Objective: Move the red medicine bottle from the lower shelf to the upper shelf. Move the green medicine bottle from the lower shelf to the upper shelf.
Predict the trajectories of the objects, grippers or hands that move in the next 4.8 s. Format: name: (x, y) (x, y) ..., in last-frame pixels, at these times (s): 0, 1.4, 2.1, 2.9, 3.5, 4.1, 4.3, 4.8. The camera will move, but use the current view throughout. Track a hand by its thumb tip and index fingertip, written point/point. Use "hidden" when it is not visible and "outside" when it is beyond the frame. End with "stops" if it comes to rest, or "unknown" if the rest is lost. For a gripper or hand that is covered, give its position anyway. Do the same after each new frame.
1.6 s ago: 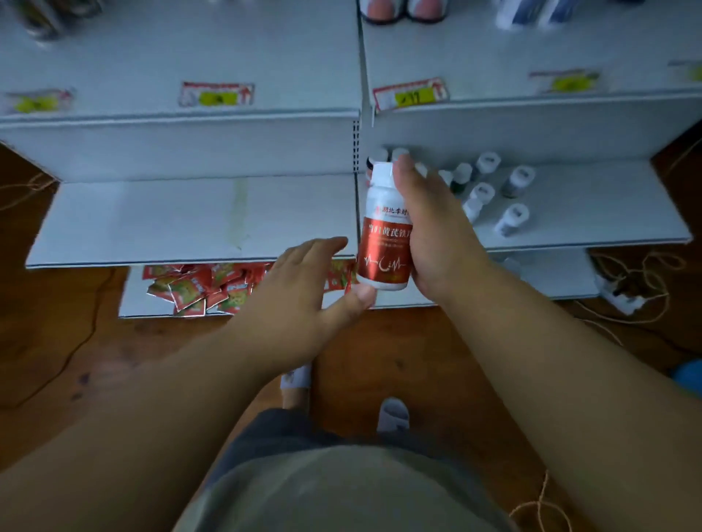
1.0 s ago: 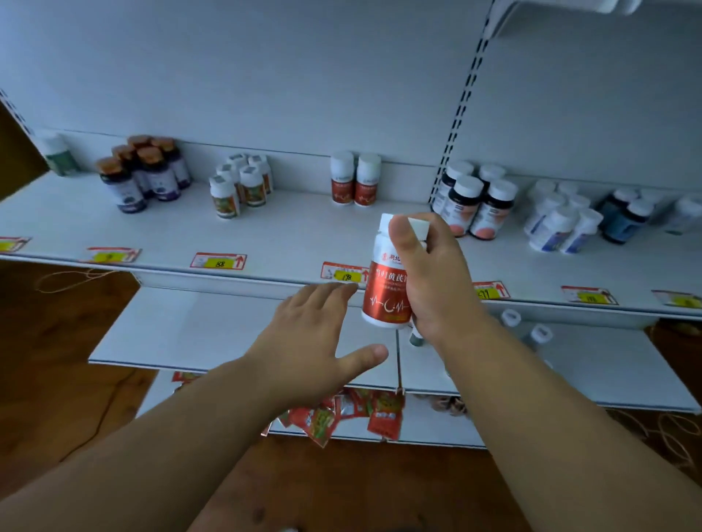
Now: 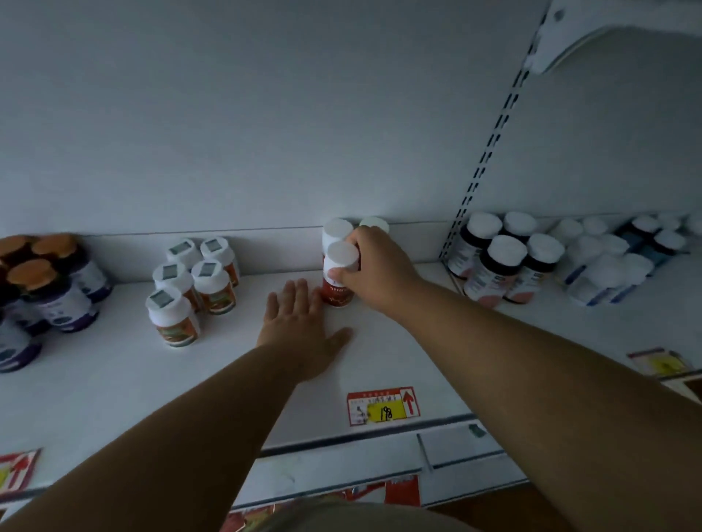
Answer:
green-label white medicine bottle: hidden hidden (493, 432) outside hidden outside outside outside
left hand: (351, 324)/(318, 280) outside/(518, 480) (493, 475)/(474, 433) outside unknown
right hand: (331, 271)/(349, 246) (557, 512)/(557, 483) (481, 436)/(498, 419) (568, 525)/(550, 528) unknown

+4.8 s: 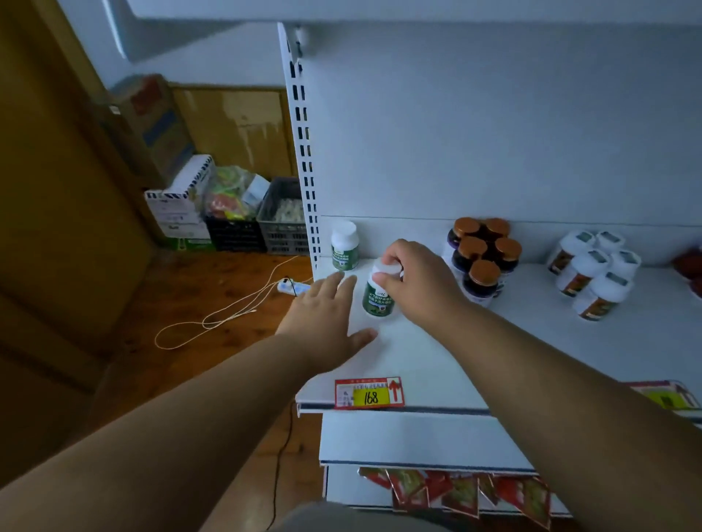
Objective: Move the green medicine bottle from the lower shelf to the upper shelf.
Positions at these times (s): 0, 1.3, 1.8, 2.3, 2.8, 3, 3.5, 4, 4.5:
green-label white medicine bottle: (381, 289) (373, 241) stops
green-label white medicine bottle: (688, 403) (688, 403) (688, 403) (688, 403) (688, 403) (688, 403) (684, 403) outside outside
left hand: (378, 327)/(355, 269) (496, 378)/(490, 310) outside outside outside outside (693, 434)/(676, 400) outside outside
right hand: (375, 272)/(385, 261) (558, 310)/(567, 291) outside outside outside outside (684, 403)/(684, 389) outside outside

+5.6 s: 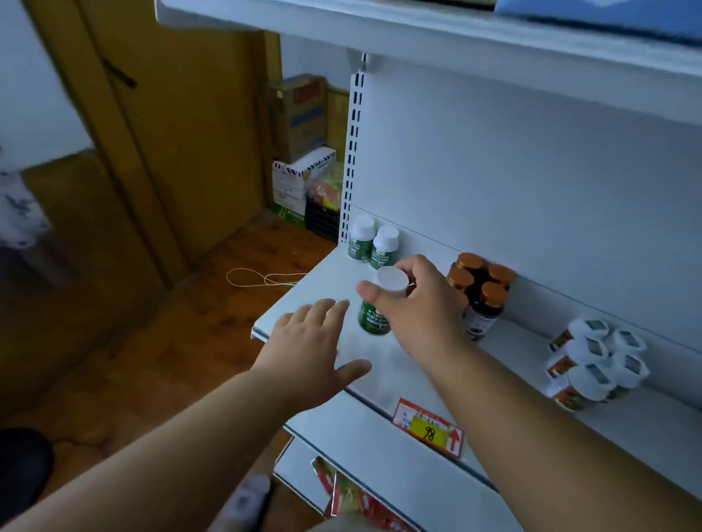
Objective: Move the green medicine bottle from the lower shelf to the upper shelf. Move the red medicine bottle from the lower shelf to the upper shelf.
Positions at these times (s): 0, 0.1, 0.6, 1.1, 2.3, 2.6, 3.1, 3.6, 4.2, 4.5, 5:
green-label white medicine bottle: (381, 301) (367, 283) (360, 261) (357, 257) hidden hidden hidden hidden hidden hidden hidden
left hand: (375, 358)/(352, 293) (358, 332)/(343, 276) (342, 290)/(343, 250) (337, 289)/(338, 247) outside outside outside outside outside outside outside
right hand: (356, 278)/(391, 265) (342, 262)/(372, 257) (332, 242)/(360, 239) (328, 237)/(361, 231) outside unknown

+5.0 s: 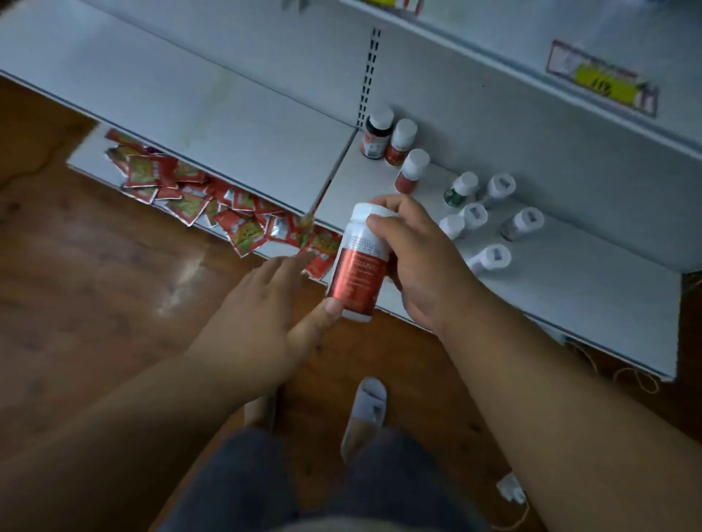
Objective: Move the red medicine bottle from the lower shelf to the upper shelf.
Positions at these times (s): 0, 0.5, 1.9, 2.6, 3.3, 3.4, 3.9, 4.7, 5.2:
red-label white medicine bottle: (361, 262) outside outside outside outside outside outside stops

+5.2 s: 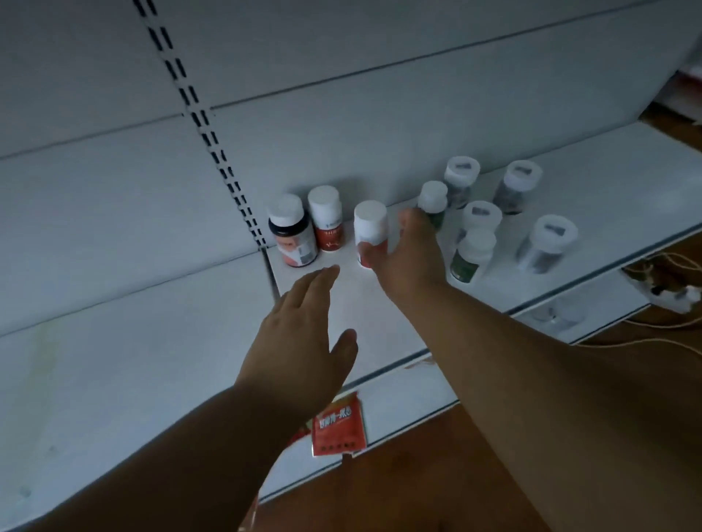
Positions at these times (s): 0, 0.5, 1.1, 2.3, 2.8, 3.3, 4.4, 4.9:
red-label white medicine bottle: (371, 233) (376, 346) hidden hidden hidden hidden hidden hidden
left hand: (358, 324)/(335, 256) (400, 511)/(320, 338) unknown
right hand: (357, 241)/(390, 220) (385, 302)/(369, 294) unknown

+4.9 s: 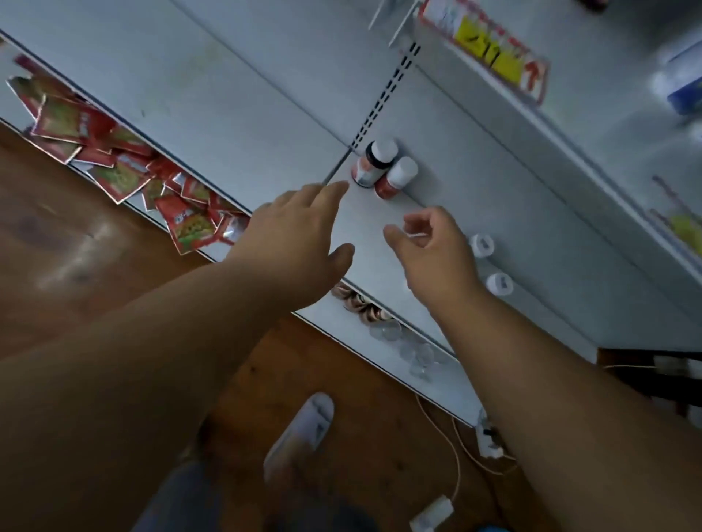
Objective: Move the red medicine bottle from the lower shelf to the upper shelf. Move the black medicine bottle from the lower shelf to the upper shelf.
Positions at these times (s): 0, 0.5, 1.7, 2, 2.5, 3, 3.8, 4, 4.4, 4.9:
red-label white medicine bottle: (396, 178) (395, 181) hidden hidden hidden outside outside outside outside hidden
left hand: (353, 242)/(343, 174) (355, 225)/(350, 184) unknown
right hand: (385, 224)/(401, 219) (383, 186)/(405, 187) unknown

